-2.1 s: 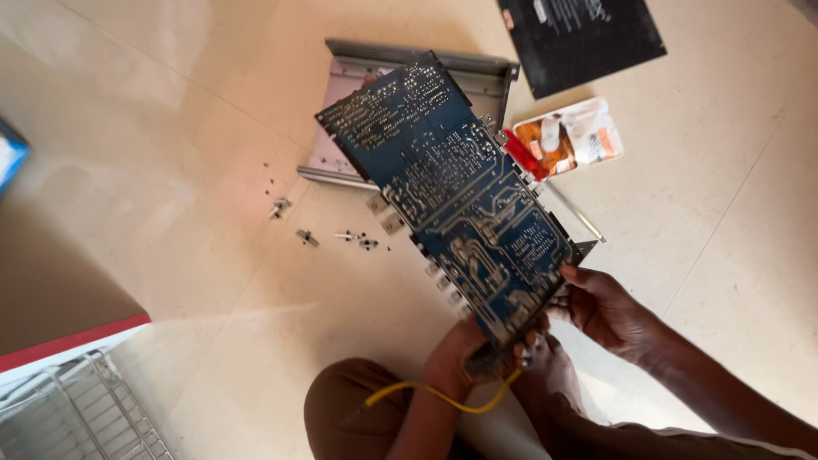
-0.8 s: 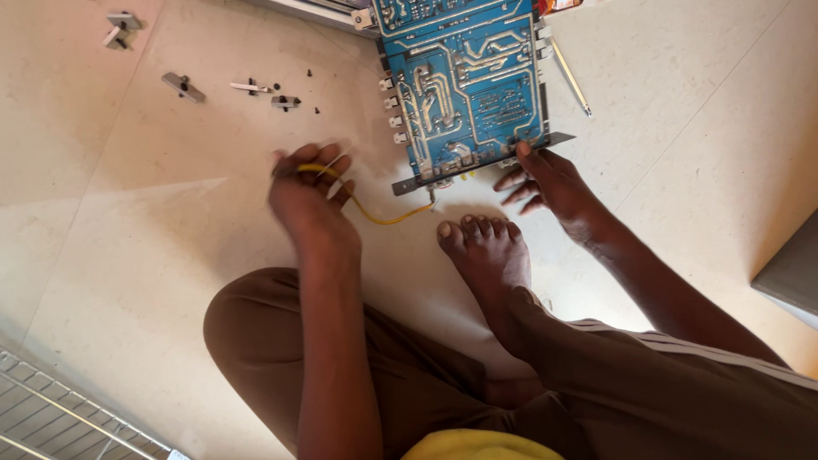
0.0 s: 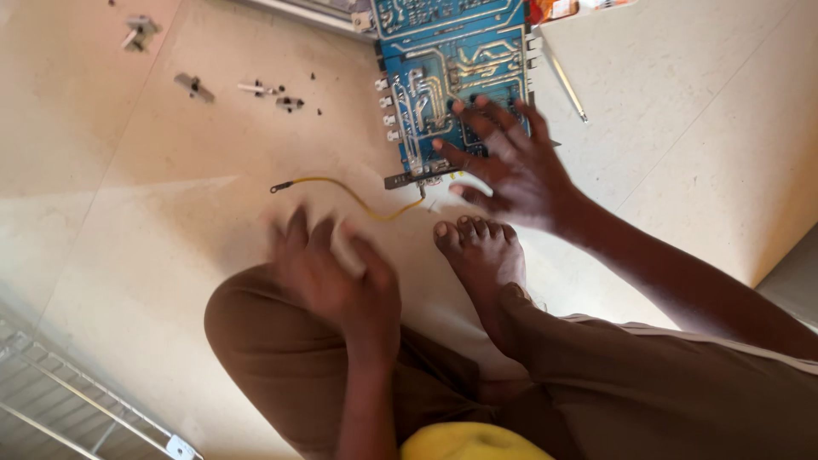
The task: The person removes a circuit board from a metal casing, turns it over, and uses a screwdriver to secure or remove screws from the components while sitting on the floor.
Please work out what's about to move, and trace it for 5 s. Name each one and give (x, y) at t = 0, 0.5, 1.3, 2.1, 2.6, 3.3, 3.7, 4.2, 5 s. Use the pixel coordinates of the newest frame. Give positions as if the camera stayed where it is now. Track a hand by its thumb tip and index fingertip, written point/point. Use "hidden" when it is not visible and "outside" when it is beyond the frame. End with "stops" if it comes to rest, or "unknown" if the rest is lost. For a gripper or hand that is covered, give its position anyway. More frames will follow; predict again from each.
blue circuit board with yellow wire: (454, 49) (449, 42) (452, 22) (445, 11) (448, 5) outside outside outside outside
left hand: (348, 234)/(331, 220) (423, 197)/(412, 184) (420, 173)/(409, 171) (416, 167)/(405, 176) (417, 166)/(405, 174) (412, 149)/(403, 158) (411, 152)/(404, 159) (413, 156)/(407, 162) (413, 158)/(406, 163)
right hand: (452, 193)/(439, 147) (455, 198)/(436, 153) (426, 133)/(420, 107) (433, 137)/(423, 74) (441, 121)/(431, 74) (479, 88)/(481, 23) (472, 123)/(467, 65) (485, 134)/(495, 83) (460, 200)/(456, 188)

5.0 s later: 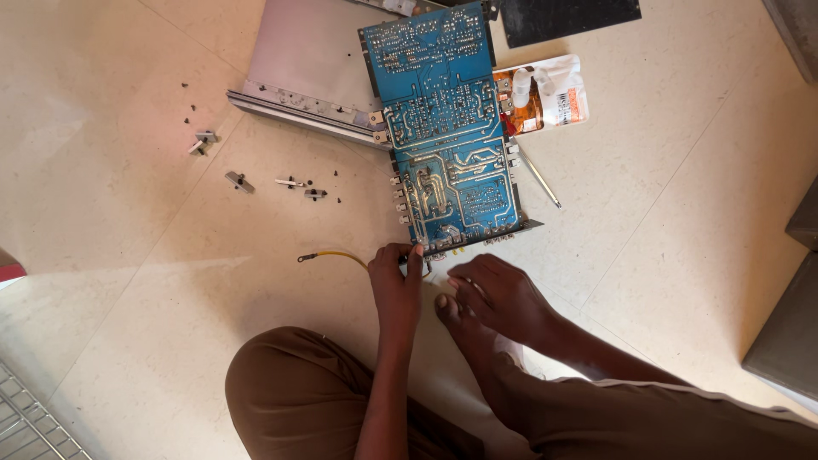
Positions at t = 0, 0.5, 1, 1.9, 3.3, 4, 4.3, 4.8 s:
blue circuit board with yellow wire: (442, 130) (440, 131) (436, 131) (440, 131) (436, 120) (442, 119) (435, 113) (438, 122)
left hand: (419, 249)/(413, 253) (417, 244)/(411, 249) (413, 245)/(409, 249) (416, 247)/(410, 250) (414, 241)/(411, 245) (362, 50)/(364, 61) (370, 51)/(367, 54) (374, 71)/(348, 72)
right hand: (457, 285)/(454, 274) (393, 67)/(393, 20) (381, 53)/(388, 20) (372, 95)/(372, 36) (389, 99)/(391, 69) (439, 85)/(449, 59) (434, 88)/(437, 67) (437, 94)/(442, 65)

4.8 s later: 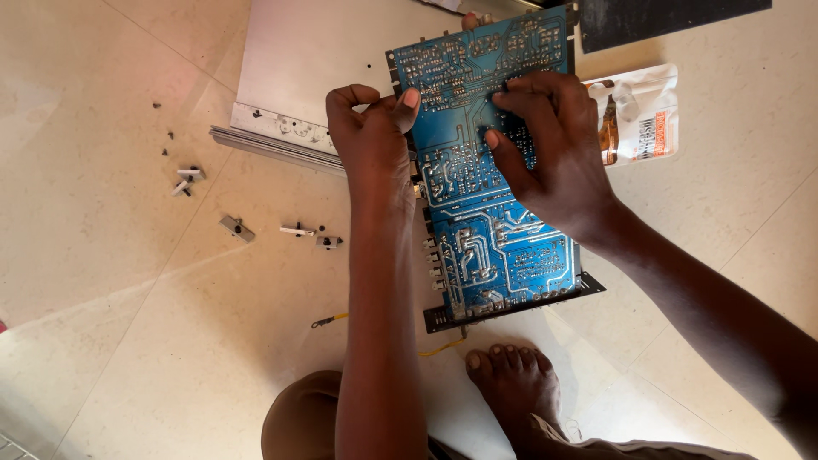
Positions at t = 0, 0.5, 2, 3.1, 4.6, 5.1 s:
blue circuit board with yellow wire: (492, 169) (498, 174) (503, 178) (512, 181) (505, 185) (512, 189)
left hand: (412, 97)/(377, 97) (420, 97)/(403, 104) (429, 105)/(418, 85) (444, 105)/(429, 82) (437, 111)/(427, 87) (390, 126)/(386, 120)
right hand: (494, 136)/(504, 103) (481, 142)/(484, 92) (484, 90)/(493, 88) (460, 95)/(471, 110) (443, 301)/(429, 291) (503, 400)/(495, 385)

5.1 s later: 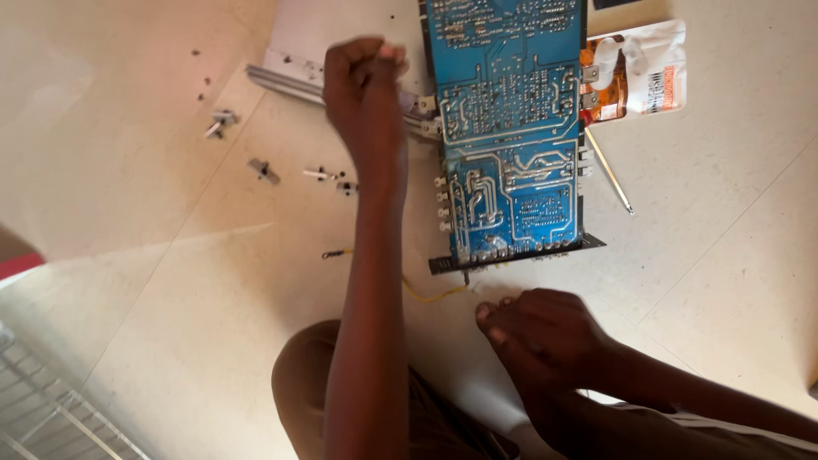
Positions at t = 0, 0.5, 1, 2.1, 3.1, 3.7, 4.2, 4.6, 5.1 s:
blue circuit board with yellow wire: (509, 118) (496, 136) (501, 139) (508, 140) (515, 141) (515, 137) (511, 146) (514, 151) (518, 151)
left hand: (387, 49)/(382, 46) (446, 144)/(406, 114) (434, 150)/(404, 113) (450, 146)/(415, 122) (450, 147)/(421, 140) (464, 201)/(425, 189) (464, 214)/(430, 187) (468, 217)/(440, 195) (471, 219)/(437, 211)
right hand: (499, 331)/(491, 316) (564, 290)/(558, 279) (607, 208)/(612, 209) (583, 146)/(585, 103) (574, 178)/(585, 123) (594, 196)/(596, 151) (589, 206)/(585, 170) (593, 215)/(588, 176) (589, 228)/(585, 188)

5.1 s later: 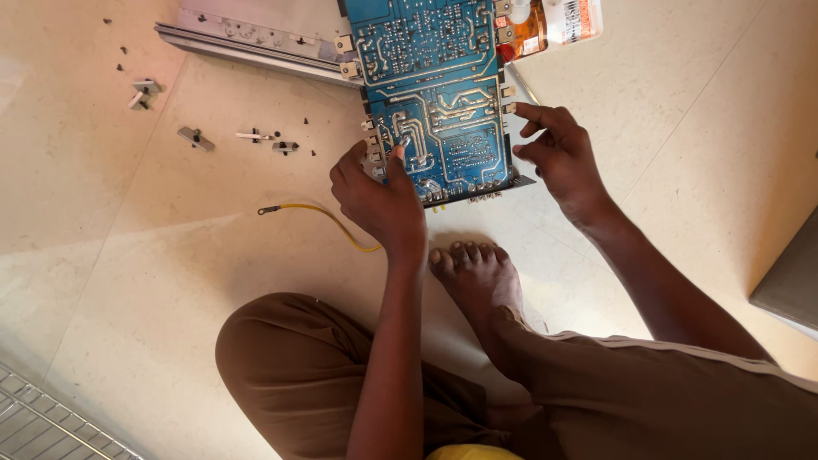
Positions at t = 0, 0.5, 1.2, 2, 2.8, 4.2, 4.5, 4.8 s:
blue circuit board with yellow wire: (429, 66) (426, 67) (411, 69) (414, 65) (416, 66) (429, 60) stops
left hand: (399, 151)/(363, 146) (395, 150)/(363, 159) (381, 169)/(348, 167) (383, 171)/(357, 166) (355, 163)/(359, 165) (360, 163)/(358, 160) (391, 217)/(373, 204) (379, 214)/(376, 201)
right hand: (520, 150)/(514, 109) (518, 158)/(509, 125) (517, 157)/(508, 137) (511, 160)/(501, 147) (509, 156)/(501, 147) (496, 156)/(504, 151) stops

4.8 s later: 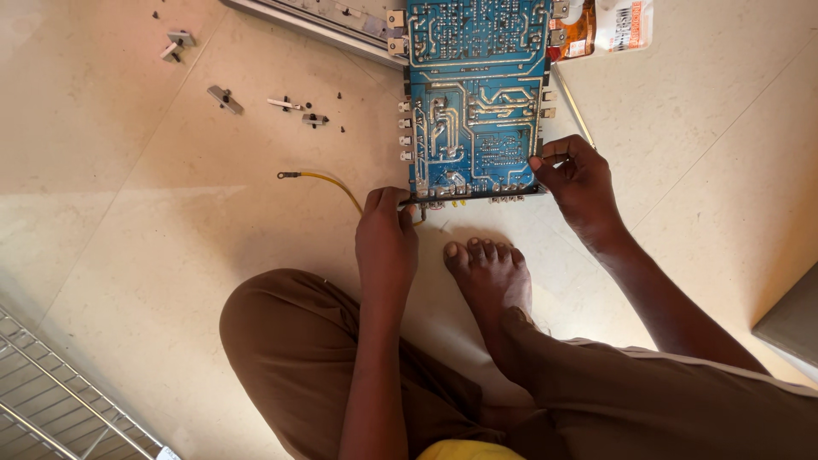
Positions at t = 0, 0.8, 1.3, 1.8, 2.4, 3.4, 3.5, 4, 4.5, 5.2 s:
blue circuit board with yellow wire: (477, 61) (483, 52) (487, 50) (473, 27) (456, 16) (460, 27) (458, 27) (457, 25) (461, 24) (460, 16)
left hand: (408, 207)/(406, 194) (411, 212)/(410, 216) (417, 210)/(411, 211) (374, 174)/(368, 175) (387, 172)/(380, 169) (385, 182)/(380, 178) (385, 182)/(380, 181) (387, 179)/(381, 177) (386, 178)/(381, 177) (388, 172)/(384, 172)
right hand: (531, 163)/(540, 158) (535, 155)/(541, 157) (537, 154)/(543, 156) (573, 114)/(570, 111) outside outside outside outside outside outside

